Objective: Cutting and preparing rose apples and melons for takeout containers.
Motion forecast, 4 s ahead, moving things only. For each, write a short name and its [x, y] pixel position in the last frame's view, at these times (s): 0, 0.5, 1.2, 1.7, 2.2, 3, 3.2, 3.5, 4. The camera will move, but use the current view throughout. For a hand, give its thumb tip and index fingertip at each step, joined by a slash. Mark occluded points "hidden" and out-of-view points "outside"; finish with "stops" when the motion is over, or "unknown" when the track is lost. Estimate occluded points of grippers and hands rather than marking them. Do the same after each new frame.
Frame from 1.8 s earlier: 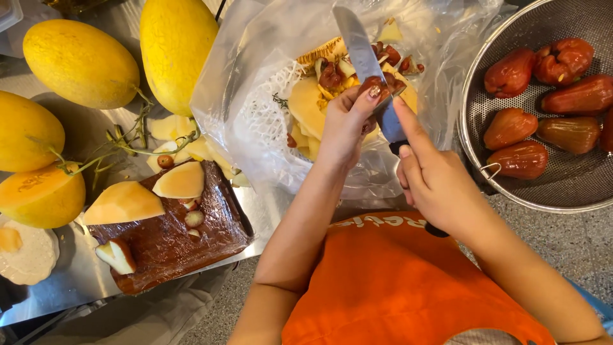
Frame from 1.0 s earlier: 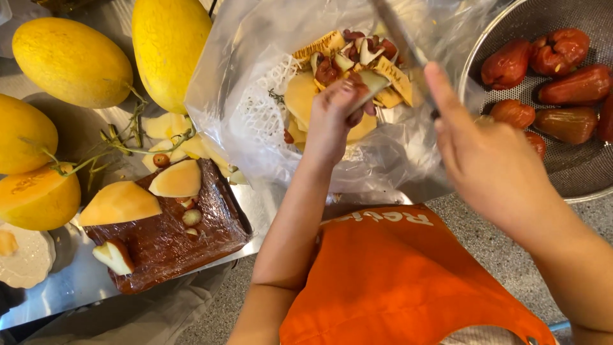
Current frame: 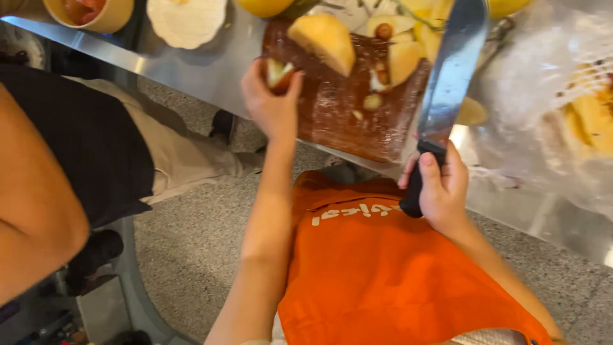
black-handled kitchen knife: [443, 96] [417, 99] [394, 90] [401, 69] [385, 113] [301, 131] [301, 129] [302, 130] [304, 121]
trimmed red rose apple piece: hidden hidden [174, 127] [174, 127] [174, 127] [255, 98] [256, 95] [261, 92] [269, 89]
red rose apple half: [279, 76] [266, 62] [198, 12] [172, 33] stops
left hand: [298, 74]/[257, 61] [289, 70]/[248, 35] [257, 25]/outside [250, 169]/[235, 141] [298, 166]/[298, 152] [292, 136]/[276, 112] stops
right hand: [425, 159]/[414, 137] [387, 149]/[387, 134] [372, 149]/[368, 126] [385, 148]/[368, 119] [387, 162]/[387, 146] [313, 174]/[313, 144] [314, 175]/[313, 146] [315, 175]/[313, 144] [317, 164]/[316, 135]

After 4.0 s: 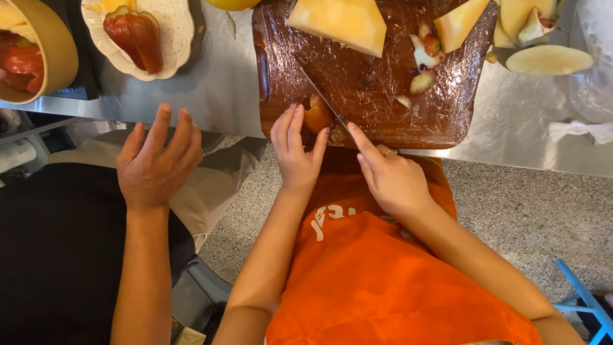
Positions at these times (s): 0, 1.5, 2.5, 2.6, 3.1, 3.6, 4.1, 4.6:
black-handled kitchen knife: [333, 110] [324, 115] [362, 107] [352, 115] [338, 115] [333, 113] [337, 102] [346, 116]
trimmed red rose apple piece: [317, 114] [332, 99] [338, 113] [336, 116] [335, 119] [333, 111] [324, 114] [204, 28]
left hand: [325, 130]/[299, 108] [327, 132]/[301, 110] [336, 130]/[307, 98] [337, 131]/[310, 98] [337, 128]/[309, 96] [337, 130]/[309, 96] [330, 129]/[299, 98] [234, 36]/outside
right hand: [361, 160]/[354, 126] [354, 176]/[346, 138] [389, 160]/[389, 124] [385, 166]/[379, 134] [370, 168]/[361, 134] [366, 165]/[358, 131] [363, 146]/[356, 111] [377, 160]/[366, 125]

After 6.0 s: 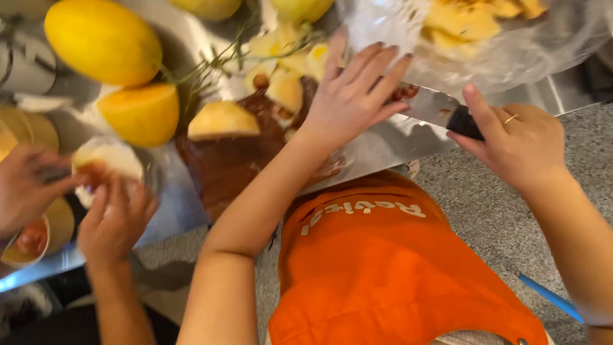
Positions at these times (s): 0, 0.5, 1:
black-handled kitchen knife: [433, 107] [522, 49] [607, 22]
right hand: [454, 131]/[462, 81] [543, 98]/[606, 14] [599, 91]/outside

